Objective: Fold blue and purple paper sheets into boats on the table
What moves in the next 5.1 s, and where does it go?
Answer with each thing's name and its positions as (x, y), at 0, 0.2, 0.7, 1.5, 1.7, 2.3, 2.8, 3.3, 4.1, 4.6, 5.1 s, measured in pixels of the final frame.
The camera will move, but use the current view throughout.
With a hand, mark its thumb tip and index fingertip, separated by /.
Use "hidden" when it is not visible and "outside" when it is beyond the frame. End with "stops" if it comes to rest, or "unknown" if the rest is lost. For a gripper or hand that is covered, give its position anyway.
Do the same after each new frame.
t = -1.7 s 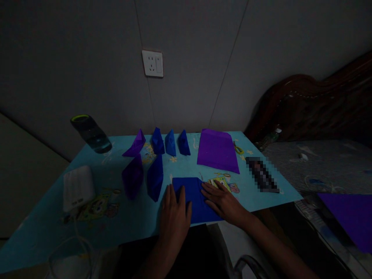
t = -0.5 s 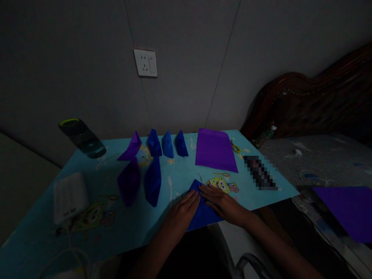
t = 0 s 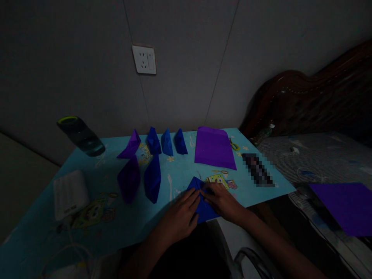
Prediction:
blue paper sheet folded into a boat: (201, 201) (199, 200) (199, 196) (200, 201) (201, 206) (208, 211) (204, 199) (204, 195) (199, 203) (197, 208) (194, 209)
left hand: (197, 214)/(203, 198) (197, 224)/(201, 206) (191, 217)/(196, 209) (193, 218)/(200, 202) (190, 235)/(198, 209) (178, 206)/(191, 198) (176, 203)/(190, 194) (196, 199)/(198, 197) (200, 196)/(197, 182) (195, 191)/(193, 181) (191, 195)/(190, 182)
right hand: (205, 199)/(197, 192) (209, 220)/(202, 201) (216, 206)/(207, 202) (211, 214)/(204, 197) (218, 225)/(208, 206) (226, 195)/(222, 194) (220, 191)/(210, 187) (208, 193)/(205, 182) (201, 183)/(202, 171) (199, 186)/(196, 174) (194, 186)/(192, 179)

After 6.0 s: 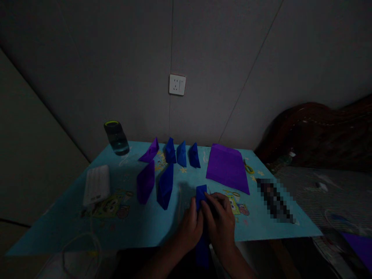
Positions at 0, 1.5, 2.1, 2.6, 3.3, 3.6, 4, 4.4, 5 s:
blue paper sheet folded into a boat: (202, 223) (204, 229) (211, 229) (212, 216) (209, 205) (206, 202) stops
right hand: (205, 203)/(203, 194) (201, 198)/(195, 193) (205, 213)/(192, 206) (219, 202)/(215, 190) (230, 217)/(228, 207) (228, 210)/(228, 206) (229, 211)/(229, 205) (230, 207)/(236, 202) (226, 206)/(224, 199)

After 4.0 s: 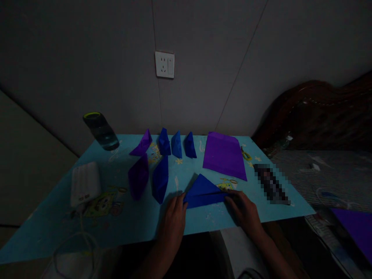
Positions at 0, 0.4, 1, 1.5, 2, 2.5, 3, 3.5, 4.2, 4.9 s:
blue paper sheet folded into a boat: (203, 192) (204, 191) (203, 191) (205, 194) (201, 191) (203, 204) (206, 206) (199, 200) (196, 198) (197, 198)
left hand: (185, 202)/(186, 194) (185, 202)/(187, 198) (186, 202)/(187, 199) (186, 203)/(187, 201) (183, 201)/(187, 195) (184, 217)/(188, 206) (186, 218)/(194, 212) (186, 211)/(189, 194) (190, 225)/(197, 210) (206, 224)/(205, 202)
right hand: (227, 199)/(227, 193) (227, 195)/(233, 189) (223, 195)/(221, 187) (226, 196)/(222, 198) (220, 190)/(220, 193) (229, 229)/(222, 212) (234, 215)/(228, 206) (219, 207)/(214, 198) (206, 230)/(193, 217) (215, 204)/(211, 195)

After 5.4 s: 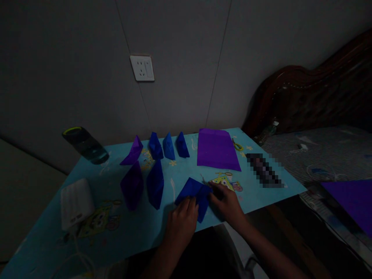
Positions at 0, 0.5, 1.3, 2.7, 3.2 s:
blue paper sheet folded into a boat: (195, 197) (195, 196) (194, 198) (200, 212) (203, 232)
left hand: (193, 205)/(195, 199) (191, 204)/(194, 198) (200, 222)/(202, 203) (186, 213)/(195, 203) (194, 247)/(198, 227)
right hand: (210, 192)/(207, 184) (211, 191)/(207, 190) (221, 206)/(205, 196) (208, 199)/(206, 198) (227, 235)/(207, 220)

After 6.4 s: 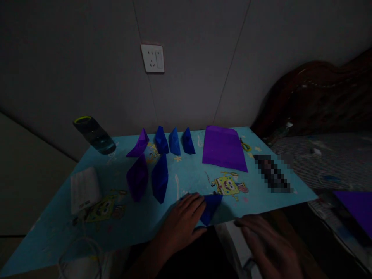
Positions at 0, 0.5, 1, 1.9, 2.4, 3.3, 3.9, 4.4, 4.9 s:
blue paper sheet folded into a boat: (208, 208) (209, 202) (206, 186) (198, 198) (191, 204) (198, 211) (191, 209) (193, 215) (199, 203)
left hand: (206, 229)/(208, 206) (197, 208)/(206, 196) (199, 200)/(202, 186) (196, 206)/(194, 191) (192, 218)/(188, 195) (190, 213)/(192, 199) (189, 207)/(190, 194) (179, 206)/(178, 199) (184, 214)/(189, 208)

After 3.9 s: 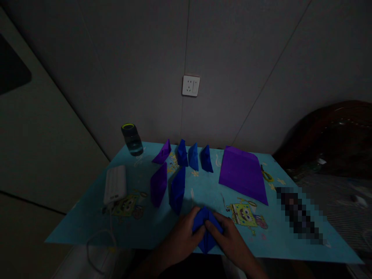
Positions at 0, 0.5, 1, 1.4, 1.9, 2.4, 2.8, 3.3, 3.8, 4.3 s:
blue paper sheet folded into a boat: (206, 229) (208, 236) (216, 225) (222, 225) (213, 220) (216, 226) (213, 221) (226, 219) (227, 223) (233, 234)
left hand: (204, 226)/(206, 213) (197, 223)/(195, 215) (201, 232)/(206, 228) (219, 243)/(220, 223) (212, 231)/(207, 217) (211, 232)/(212, 218) (208, 227)/(204, 211) (220, 223)/(226, 224) (222, 226)/(213, 210) (234, 239)/(228, 239)
right hand: (205, 221)/(205, 228) (221, 214)/(219, 218) (238, 205)/(232, 206) (229, 211)/(229, 202) (217, 216)/(211, 211) (222, 224)/(213, 218) (222, 230)/(216, 213) (227, 225)/(219, 214) (234, 215)/(229, 215) (252, 208)/(238, 214)

